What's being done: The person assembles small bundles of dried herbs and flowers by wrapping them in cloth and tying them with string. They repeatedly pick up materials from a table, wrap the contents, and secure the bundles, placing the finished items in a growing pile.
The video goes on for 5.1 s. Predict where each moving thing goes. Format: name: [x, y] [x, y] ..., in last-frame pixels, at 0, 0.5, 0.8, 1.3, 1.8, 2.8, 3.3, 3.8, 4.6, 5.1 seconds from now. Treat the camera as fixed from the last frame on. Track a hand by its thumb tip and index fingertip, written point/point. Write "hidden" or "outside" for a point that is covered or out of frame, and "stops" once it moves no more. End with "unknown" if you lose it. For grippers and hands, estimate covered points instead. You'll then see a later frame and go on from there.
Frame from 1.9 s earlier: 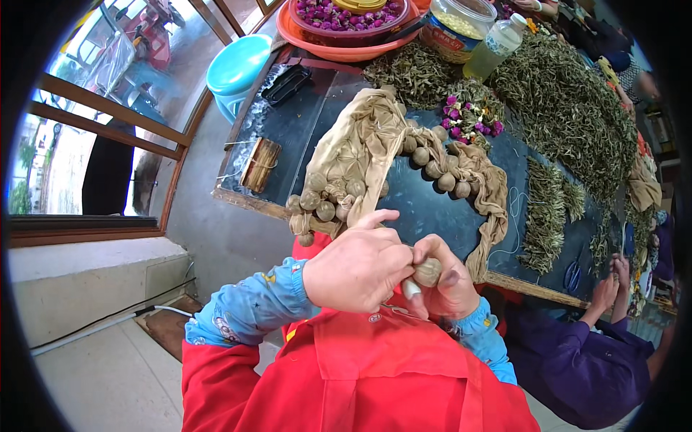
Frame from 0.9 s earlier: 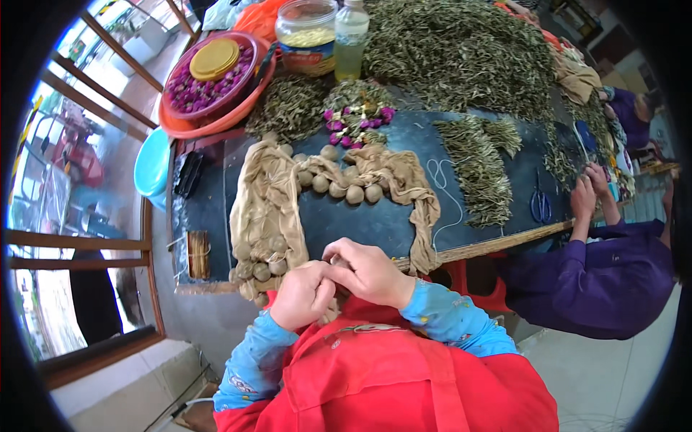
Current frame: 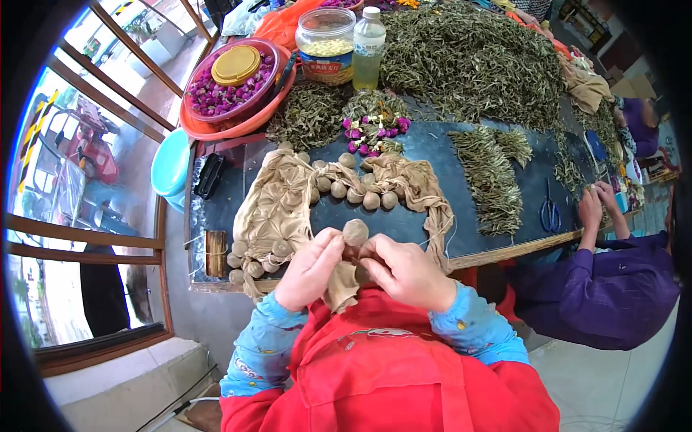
beige stocking cloth with tied balls: [281, 221] [281, 225] [279, 224] [279, 229] [284, 227] [284, 228] [277, 224] [279, 226] [321, 247] [319, 236]
white string: [450, 240] [414, 259] [411, 249] [372, 249] [362, 258] [400, 246] hidden hidden hidden hidden
left hand: [340, 238]/[355, 245] [334, 261]/[336, 263] [338, 253]/[337, 256] [348, 268]/[348, 274] [360, 268]/[361, 270] [355, 273]/[360, 272] [334, 214]/[329, 202] [299, 242]/[306, 233] [344, 200]/[341, 192] [319, 203]/[313, 199]
right hand: [367, 260]/[369, 249] [358, 287]/[355, 282] [366, 284]/[362, 279] [372, 252]/[376, 246] [354, 274]/[348, 230] [430, 202]/[426, 206] [356, 265]/[359, 248] [400, 230]/[396, 231] [378, 282]/[375, 274] [363, 262]/[361, 239]

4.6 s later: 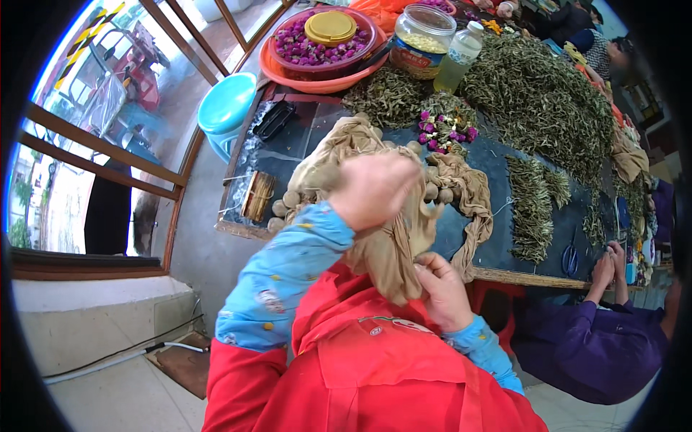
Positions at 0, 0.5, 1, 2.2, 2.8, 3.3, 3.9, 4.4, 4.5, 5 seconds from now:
beige stocking cloth with tied balls: [373, 221] [368, 212] [352, 190] [352, 178] [344, 183] stops
small bundle of dried leaves and flowers: hidden hidden hidden [462, 168] [411, 268] [397, 236] [398, 239] [397, 241] [396, 241] [406, 248]
left hand: [413, 181]/[411, 174] [380, 180]/[375, 175] [383, 252]/[384, 237] [378, 245]/[384, 239] [404, 270]/[418, 238] [387, 240]/[393, 214] [390, 247]/[400, 220] [390, 253]/[401, 226] [387, 252]/[399, 225] [390, 255]/[412, 231]
right hand: [416, 270]/[413, 262] [401, 249]/[407, 226] [407, 248]/[418, 224] [477, 169]/[476, 159] [424, 239]/[397, 245] [399, 259]/[408, 223] [406, 252]/[406, 237] [411, 253]/[404, 238] [412, 257]/[401, 240] [413, 259]/[413, 247]

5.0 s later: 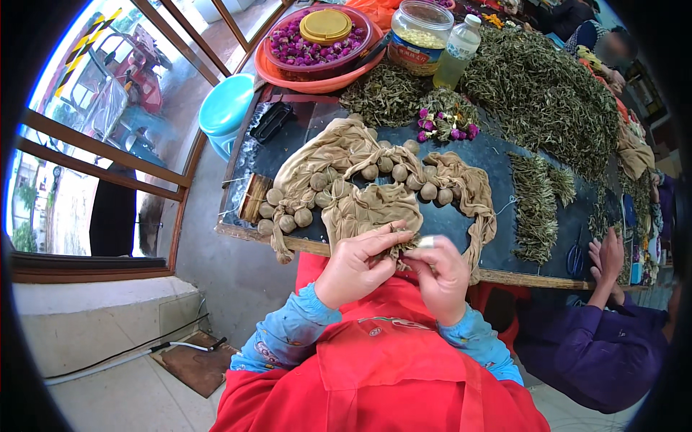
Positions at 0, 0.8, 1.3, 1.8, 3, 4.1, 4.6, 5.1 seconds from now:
small bundle of dried leaves and flowers: [402, 251] [407, 268] [382, 267] [408, 223] hidden hidden hidden hidden
left hand: [386, 258]/[409, 234] [394, 246]/[418, 241] [401, 284]/[413, 273] [388, 199]/[388, 186] [357, 200]/[380, 204] [391, 245]/[403, 244] [363, 221]/[384, 209] [384, 244]/[399, 236]
right hand: [410, 262]/[410, 250] [399, 280]/[412, 254] [393, 282]/[392, 258] [412, 222]/[408, 214] [381, 224]/[377, 209] [398, 232]/[379, 218] [400, 233]/[392, 223] [381, 250]/[369, 263]

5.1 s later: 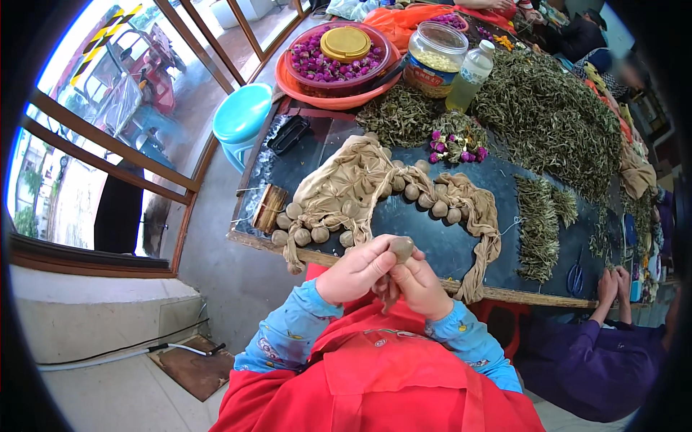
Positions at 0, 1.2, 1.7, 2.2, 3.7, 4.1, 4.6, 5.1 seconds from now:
beige stocking cloth with tied balls: [346, 199] [344, 208] [344, 211] [346, 209] [333, 212] [342, 218] [345, 222] [347, 222]
left hand: [396, 258]/[409, 252] [389, 287]/[387, 285] [389, 294]/[383, 291] [390, 295]/[386, 294] [350, 258]/[344, 259] [369, 303]/[371, 315] [382, 292]/[387, 309] [383, 288]/[394, 305]
right hand: [391, 264]/[379, 276] [400, 293]/[402, 268] [401, 294]/[400, 276] [399, 287]/[400, 277] [359, 255]/[366, 239] [381, 295]/[375, 299] [387, 289]/[381, 301] [395, 283]/[385, 300]

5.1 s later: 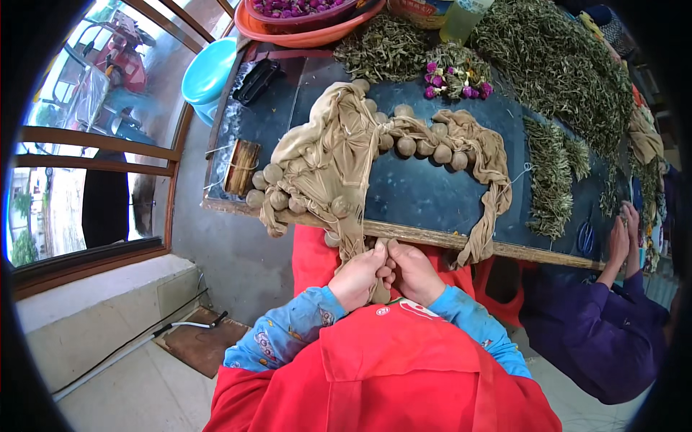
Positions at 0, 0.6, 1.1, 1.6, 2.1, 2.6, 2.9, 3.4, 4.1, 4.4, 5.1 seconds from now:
left hand: [380, 246]/[393, 264] [374, 244]/[390, 255] [381, 245]/[395, 259] [383, 244]/[398, 256] [380, 244]/[398, 252] [376, 240]/[394, 249] [378, 242]/[393, 255] [387, 274]/[382, 285] [376, 281]/[377, 272] [380, 276]/[385, 265] [386, 274]/[386, 277]
right hand: [393, 240]/[382, 260] [393, 241]/[380, 255] [394, 244]/[386, 263] [395, 241]/[381, 257] [398, 242]/[384, 255] [397, 238]/[382, 250] [396, 241]/[381, 253] [382, 284]/[379, 259] [422, 278]/[398, 263] [438, 267]/[401, 255] [419, 269]/[399, 271]

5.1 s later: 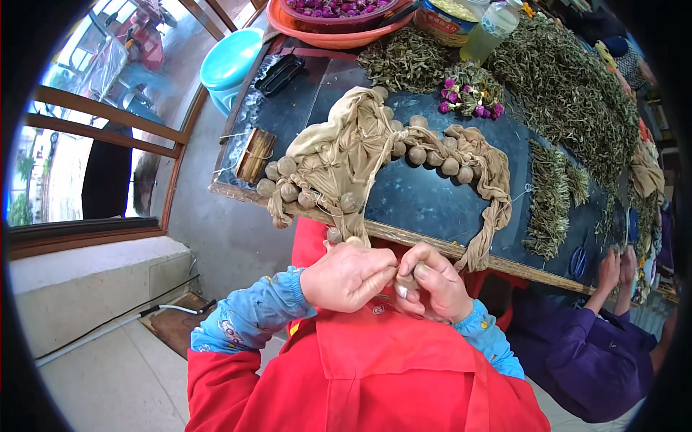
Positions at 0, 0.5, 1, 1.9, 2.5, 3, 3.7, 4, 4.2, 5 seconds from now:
beige stocking cloth with tied balls: [342, 173] [341, 170] [344, 172] [335, 172] [332, 173] [341, 169] [349, 164] [344, 161] [341, 151] [360, 137]
left hand: [388, 273]/[387, 275] [388, 274]/[383, 270] [396, 268]/[390, 268] [393, 289]/[399, 278] [394, 274]/[387, 273] [403, 270]/[396, 274] [395, 264]/[401, 265] [393, 235]/[393, 234] [371, 171]/[371, 172] [438, 247]/[445, 245]
right hand: [421, 269]/[401, 270] [418, 272]/[397, 268] [445, 256]/[400, 254] [438, 283]/[415, 270] [428, 268]/[401, 254] [444, 261]/[408, 256] [399, 265]/[402, 249] [405, 219]/[404, 215] [509, 202]/[508, 202] [468, 209]/[467, 201]

